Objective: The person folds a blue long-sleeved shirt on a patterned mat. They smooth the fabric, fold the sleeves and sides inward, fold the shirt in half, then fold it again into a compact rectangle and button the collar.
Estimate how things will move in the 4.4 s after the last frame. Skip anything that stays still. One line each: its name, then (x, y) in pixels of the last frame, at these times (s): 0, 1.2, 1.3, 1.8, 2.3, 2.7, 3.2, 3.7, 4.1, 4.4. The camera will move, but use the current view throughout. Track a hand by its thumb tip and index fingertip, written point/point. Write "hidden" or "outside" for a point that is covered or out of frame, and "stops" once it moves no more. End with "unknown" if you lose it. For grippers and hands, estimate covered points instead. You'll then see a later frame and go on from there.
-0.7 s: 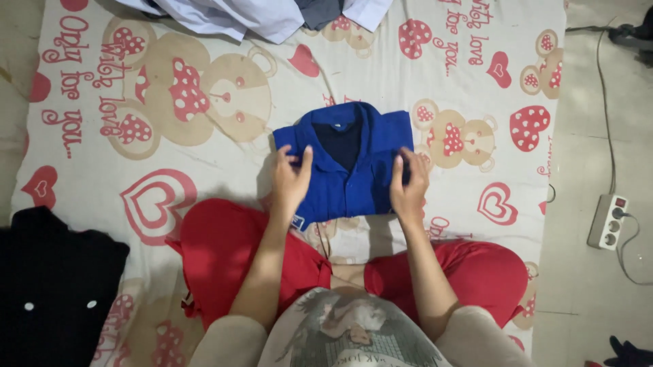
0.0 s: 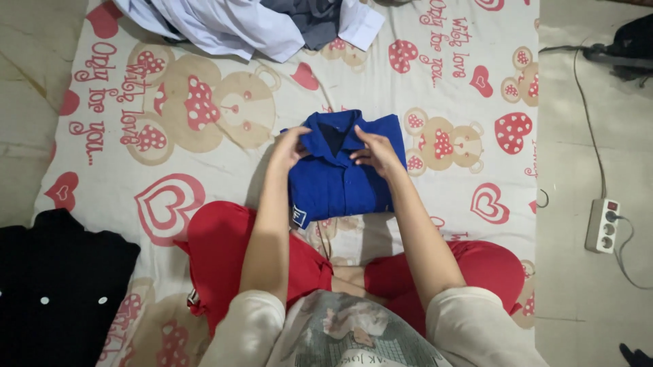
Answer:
blue collared shirt: (343, 168) (347, 156) (348, 157) (346, 153) (344, 150) (347, 145) (349, 144) (350, 145) (348, 143) (344, 143)
left hand: (316, 130)/(308, 131) (301, 116)/(303, 116) (300, 114)/(305, 116) (302, 119)/(295, 100) (326, 127)/(296, 108) (325, 120)/(303, 104) (288, 114)/(286, 105) (298, 117)/(296, 104) (294, 113)/(287, 108) (298, 145)/(279, 134)
right hand: (354, 129)/(357, 138) (363, 104)/(360, 104) (369, 103)/(362, 104) (373, 113)/(367, 110) (349, 137)/(352, 124) (349, 126)/(356, 116) (385, 98)/(389, 82) (387, 89)/(392, 101) (386, 88)/(391, 94) (391, 126)/(397, 104)

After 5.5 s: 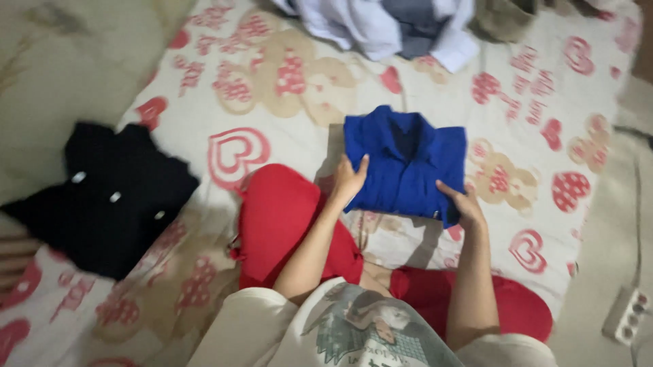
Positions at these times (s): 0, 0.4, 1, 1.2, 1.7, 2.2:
blue collared shirt: (404, 166) (244, 90) (98, 198) (98, 196) (99, 179) (99, 184)
left hand: (364, 154)/(346, 156) (203, 117)/(188, 128) (66, 227)/(54, 242) (62, 227)/(49, 242) (65, 228)/(30, 233) (359, 145)/(355, 131)
right hand: (429, 175)/(443, 177) (294, 92)/(313, 82) (127, 163)/(148, 161) (131, 159)/(150, 161) (166, 138)/(184, 136) (347, 60)/(371, 27)

